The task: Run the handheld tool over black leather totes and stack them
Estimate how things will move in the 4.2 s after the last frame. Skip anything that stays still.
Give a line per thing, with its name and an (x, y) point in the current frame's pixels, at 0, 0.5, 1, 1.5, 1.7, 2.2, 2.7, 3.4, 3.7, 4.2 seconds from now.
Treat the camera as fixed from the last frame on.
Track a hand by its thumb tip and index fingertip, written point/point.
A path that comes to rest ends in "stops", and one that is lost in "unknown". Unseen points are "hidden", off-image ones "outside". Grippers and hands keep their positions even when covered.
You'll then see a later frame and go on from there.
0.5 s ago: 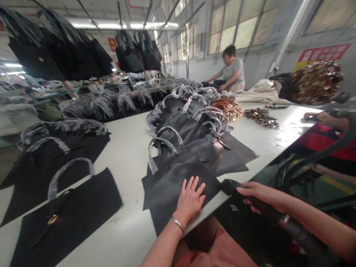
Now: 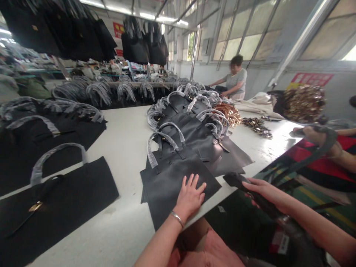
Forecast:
black handheld tool with hose: (248, 189) (249, 195) (229, 185) (207, 176) (213, 164) (212, 172) (198, 186) (195, 190) (185, 190) (178, 180)
black leather tote with buckle strap: (179, 188) (180, 191) (191, 216) (189, 210) (188, 207) (190, 208) (192, 214) (191, 217) (189, 216) (190, 210)
left hand: (206, 195)/(207, 185) (206, 198)/(207, 187) (226, 237)/(224, 216) (206, 215)/(201, 198) (207, 215)/(202, 197) (209, 215)/(204, 197) (211, 214)/(205, 196) (171, 202)/(166, 186) (173, 203)/(161, 181) (172, 204)/(157, 181)
right hand: (239, 183)/(239, 185) (237, 184)/(236, 185) (220, 178)/(218, 175) (198, 171)/(199, 173) (205, 160)/(205, 161) (203, 167)/(201, 163) (188, 188)/(185, 181) (186, 192)/(182, 182) (173, 189)/(171, 185) (169, 179)/(169, 172)

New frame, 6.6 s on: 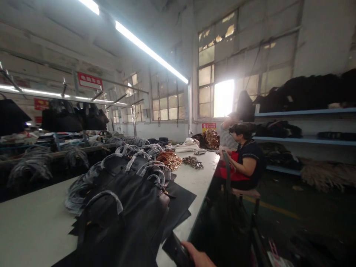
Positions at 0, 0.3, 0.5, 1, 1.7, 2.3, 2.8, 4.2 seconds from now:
black handheld tool with hose: (179, 252) (183, 251) (168, 262) (156, 259) (158, 244) outside (149, 256) outside
right hand: outside/(176, 248) outside/(177, 242) outside/(162, 253) (142, 258)/(145, 256) (149, 245)/(151, 234) outside outside/(140, 247) outside

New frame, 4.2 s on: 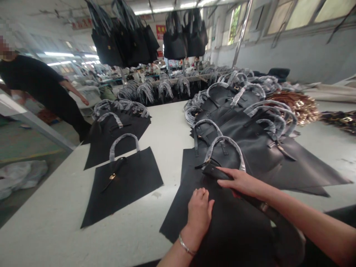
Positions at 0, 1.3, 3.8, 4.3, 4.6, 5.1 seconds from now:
black handheld tool with hose: (229, 182) hidden hidden hidden hidden (293, 217)
black leather tote with buckle strap: (214, 219) (215, 210) (212, 200) (163, 195) (114, 194) (115, 189)
black leather tote with buckle strap: (214, 162) (214, 162) (214, 162) (214, 162) (214, 162) (219, 187)
left hand: (210, 200)/(209, 192) (209, 167)/(209, 172) (203, 183)/(188, 171) (142, 162)/(133, 159) (139, 156)/(130, 149) (230, 179)/(223, 164)

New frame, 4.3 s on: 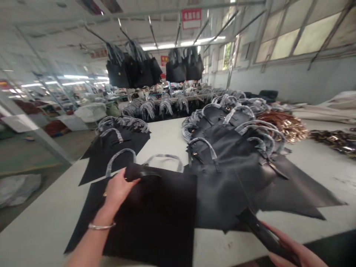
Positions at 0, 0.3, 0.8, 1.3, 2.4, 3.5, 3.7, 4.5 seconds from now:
black handheld tool with hose: hidden hidden (284, 242) (267, 223) (225, 213) (245, 217) (241, 219) (246, 227)
black leather tote with buckle strap: (156, 215) (105, 212) (108, 207) stops
black leather tote with buckle strap: (220, 197) (220, 197) (218, 204) (230, 243) (218, 249) (207, 251) (213, 253) (225, 257)
left hand: (137, 178)/(128, 175) (135, 171)/(127, 165) (223, 198)/(217, 182) (251, 258)/(238, 222) (245, 257)/(236, 241) (217, 259)/(216, 233) (224, 254)/(219, 227) (198, 210)/(198, 213)

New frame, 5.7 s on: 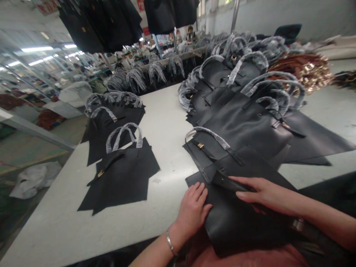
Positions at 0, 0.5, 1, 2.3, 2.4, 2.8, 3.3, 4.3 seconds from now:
black handheld tool with hose: (245, 196) (221, 183) (211, 190) (213, 188) (216, 188) (217, 193) (202, 183) (199, 171)
black leather tote with buckle strap: (239, 211) (242, 213) (235, 214) (227, 203) (228, 204) (229, 209) (224, 204) (219, 201)
left hand: (211, 205)/(210, 192) (212, 209)/(211, 200) (212, 211)/(211, 206) (185, 176)/(185, 177) (181, 170)/(182, 174) (198, 206)/(196, 199) (195, 203)/(193, 201) (193, 202)/(193, 201)
right hand: (236, 193)/(228, 178) (205, 183)/(203, 173) (196, 192)/(195, 180) (210, 191)/(205, 177) (210, 191)/(206, 176) (205, 194)/(203, 179) (187, 183)/(189, 182) (184, 172)/(186, 167)

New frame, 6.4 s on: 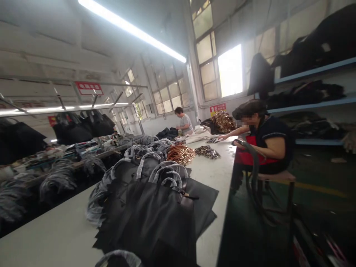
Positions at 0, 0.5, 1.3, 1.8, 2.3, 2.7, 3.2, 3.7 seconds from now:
black handheld tool with hose: hidden hidden outside outside outside outside outside (235, 266)

